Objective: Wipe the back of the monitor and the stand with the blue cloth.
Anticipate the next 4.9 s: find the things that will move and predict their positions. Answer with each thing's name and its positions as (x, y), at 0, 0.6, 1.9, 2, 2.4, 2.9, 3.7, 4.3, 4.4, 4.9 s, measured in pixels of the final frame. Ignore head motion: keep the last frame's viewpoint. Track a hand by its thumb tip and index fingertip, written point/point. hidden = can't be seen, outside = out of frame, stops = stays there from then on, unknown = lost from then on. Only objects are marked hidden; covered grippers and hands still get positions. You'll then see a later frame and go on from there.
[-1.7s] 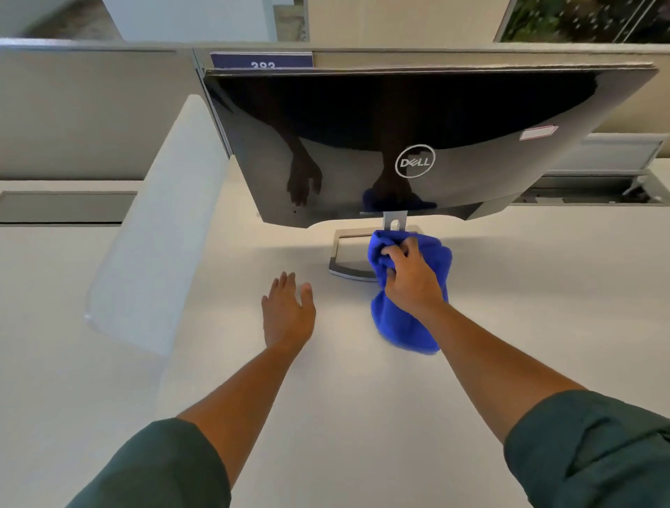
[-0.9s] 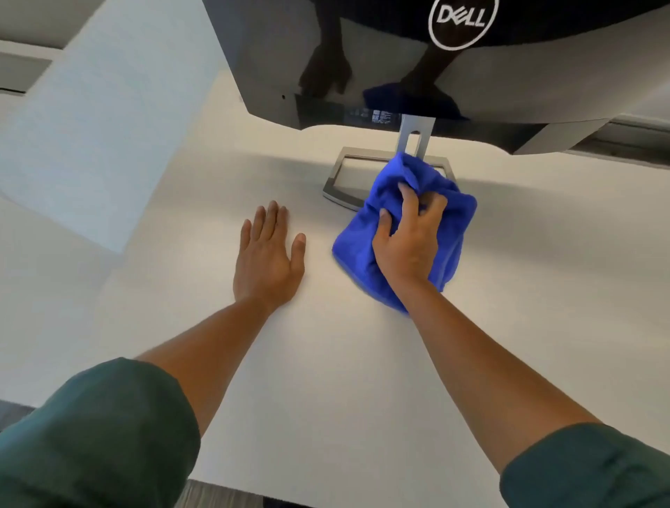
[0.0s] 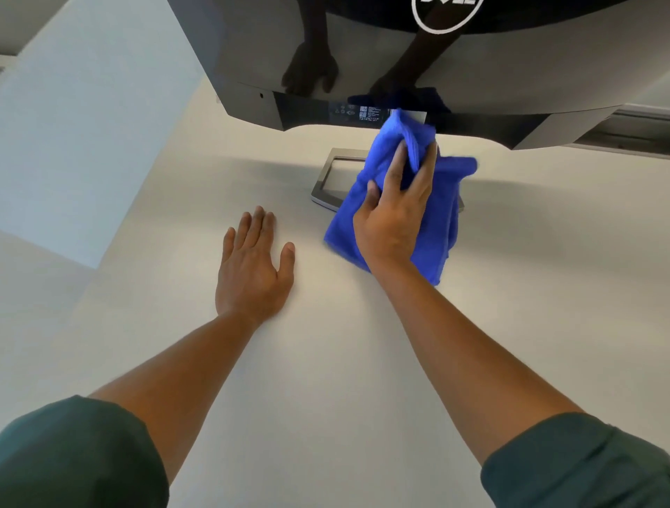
blue cloth: (403, 204) (399, 175) (470, 233) (471, 236) (473, 205) (463, 192) (460, 245) (360, 237) (365, 240) (367, 239)
right hand: (376, 182)/(404, 147) (416, 158)/(439, 124) (420, 236)/(420, 204) (416, 233)/(425, 200) (422, 180)/(435, 161) (406, 168)/(417, 153) (429, 218)/(428, 215) (311, 223)/(336, 196) (315, 228)/(347, 195) (318, 230)/(349, 196)

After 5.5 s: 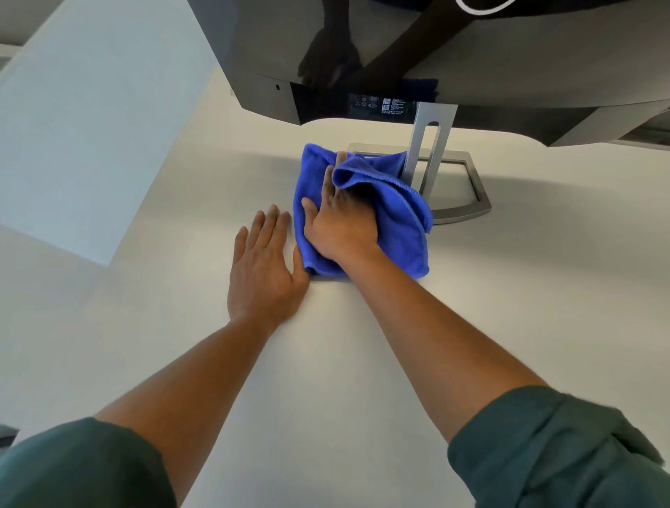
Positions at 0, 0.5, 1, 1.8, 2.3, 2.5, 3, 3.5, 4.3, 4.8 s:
blue cloth: (362, 214) (376, 218) (374, 215) (277, 134) (315, 169) (335, 198) (387, 225) (411, 255) (496, 243) (500, 255)
right hand: (310, 200)/(339, 168) (339, 204)/(338, 186) (353, 192)/(345, 182) (265, 126)/(244, 104) (307, 157)/(295, 131) (336, 194)/(336, 167) (385, 193)/(384, 182) (421, 223)/(417, 219) (449, 214)/(457, 196) (459, 225)/(464, 213)

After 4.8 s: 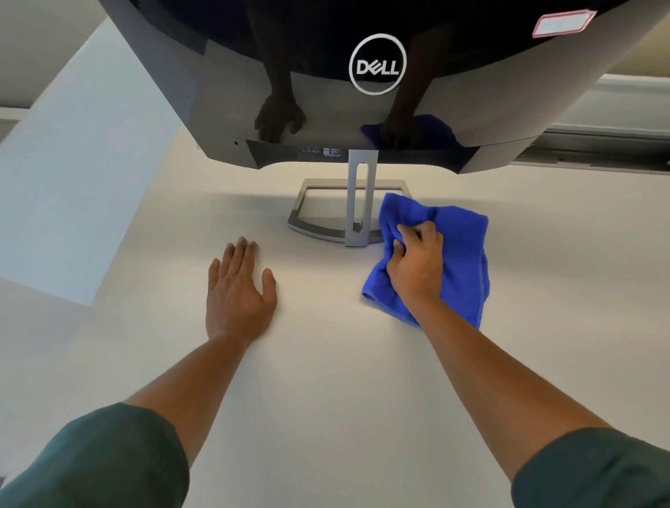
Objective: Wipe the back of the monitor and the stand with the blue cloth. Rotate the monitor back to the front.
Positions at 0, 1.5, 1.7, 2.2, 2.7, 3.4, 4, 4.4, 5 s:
blue cloth: (433, 262) (572, 301) (596, 311) (617, 341) (593, 348) stops
left hand: (265, 271)/(249, 244) (581, 267)/(569, 271) (613, 273)/(597, 279) (592, 318)/(563, 304) (528, 271)/(503, 246) (443, 108)/(396, 66) outside outside outside
right hand: (399, 241)/(402, 230) (612, 263)/(571, 269) (636, 276)/(567, 277) (643, 310)/(648, 300) (632, 278)/(659, 259) (550, 121)/(592, 65) outside outside outside

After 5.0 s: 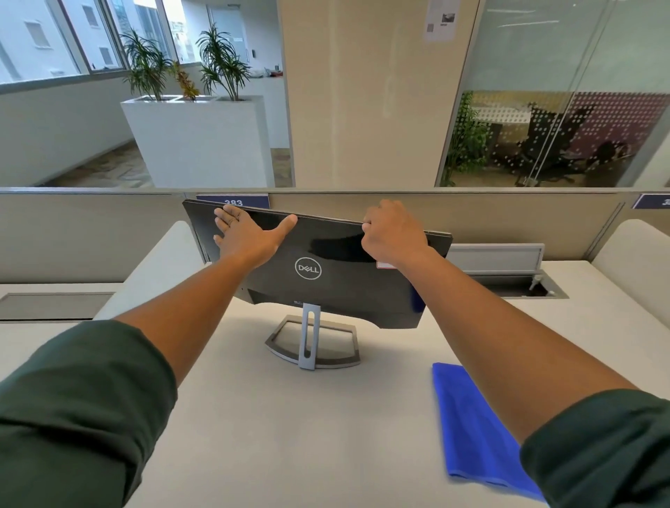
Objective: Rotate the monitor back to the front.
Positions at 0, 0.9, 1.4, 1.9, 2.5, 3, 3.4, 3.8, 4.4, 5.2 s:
black Dell monitor: (310, 265) (310, 268) (314, 274) (319, 292) (317, 298) (319, 299) (317, 299) (301, 308) (275, 299) (284, 278)
left hand: (293, 217)/(228, 204) (326, 219)/(257, 209) (318, 223)/(271, 209) (310, 235)/(302, 228) (326, 249)/(311, 239) (338, 267)/(309, 233) (332, 268)/(310, 235) (298, 272)/(293, 244) (232, 257)/(228, 231) (223, 222)/(228, 219)
right hand: (372, 226)/(371, 228) (377, 228)/(378, 235) (361, 248)/(369, 250) (324, 267)/(336, 271) (337, 225)/(333, 227) (293, 218)/(287, 228) (298, 217)/(286, 228) (295, 217)/(283, 223) (283, 214)/(280, 218) (321, 205)/(318, 210)

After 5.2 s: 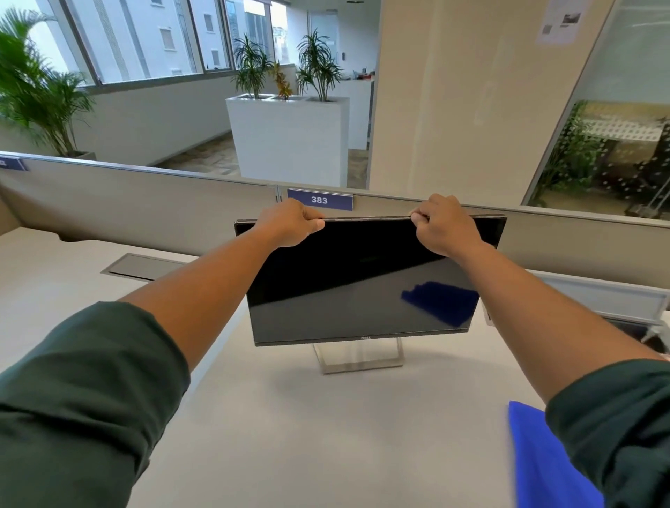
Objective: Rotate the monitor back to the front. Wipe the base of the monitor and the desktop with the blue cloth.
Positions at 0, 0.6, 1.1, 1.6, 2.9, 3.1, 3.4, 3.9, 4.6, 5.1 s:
blue cloth: (555, 467) (555, 467) (555, 467) (555, 467) (585, 490) (568, 484) (509, 470) (419, 410) (392, 391) (400, 395)
black Dell monitor: (364, 281) (377, 274) (376, 271) (370, 272) stops
left hand: (324, 219)/(326, 217) (334, 203)/(336, 201) (333, 201)/(338, 198) (382, 238)/(391, 227) (534, 461)/(529, 464) (526, 450)/(533, 442) (485, 439)/(500, 426) (355, 379)/(356, 374) (319, 371)/(310, 355) (317, 371)/(310, 354)
right hand: (419, 213)/(413, 218) (433, 212)/(426, 222) (432, 209)/(424, 215) (448, 246)/(454, 242) (550, 446)/(554, 449) (543, 421)/(543, 432) (483, 401)/(486, 421) (422, 372)/(417, 377) (369, 367)/(396, 357) (381, 368)/(403, 358)

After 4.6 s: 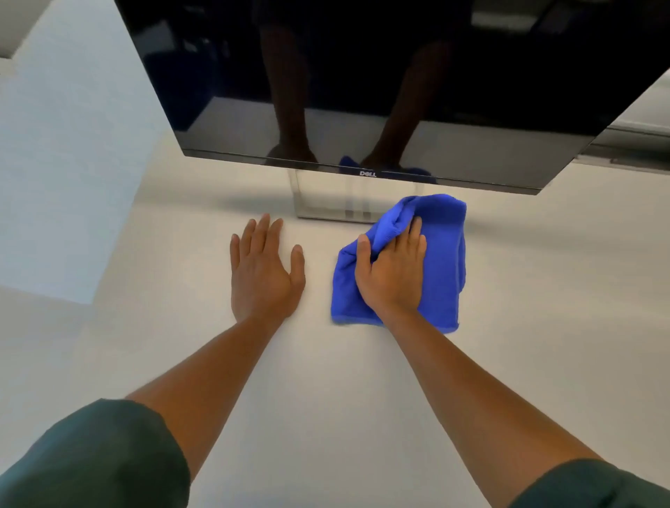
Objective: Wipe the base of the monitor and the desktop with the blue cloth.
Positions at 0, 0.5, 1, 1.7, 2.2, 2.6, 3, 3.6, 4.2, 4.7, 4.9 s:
blue cloth: (403, 264) (412, 272) (372, 266) (343, 234) (334, 225) (333, 230) (337, 238) (350, 242) (399, 265) (429, 248) (429, 248)
left hand: (293, 247)/(275, 222) (290, 247)/(276, 222) (289, 248)/(276, 221) (279, 250)/(272, 219) (282, 260)/(271, 219) (277, 263)/(266, 218) (277, 261)/(266, 218) (272, 251)/(264, 219) stops
right hand: (370, 235)/(407, 216) (388, 235)/(419, 216) (306, 249)/(333, 209) (303, 196)/(290, 180) (283, 205)/(285, 175) (281, 210)/(284, 177) (285, 204)/(296, 179) (312, 217)/(306, 198) (358, 225)/(369, 197) (378, 205)/(401, 193) (377, 201)/(403, 190)

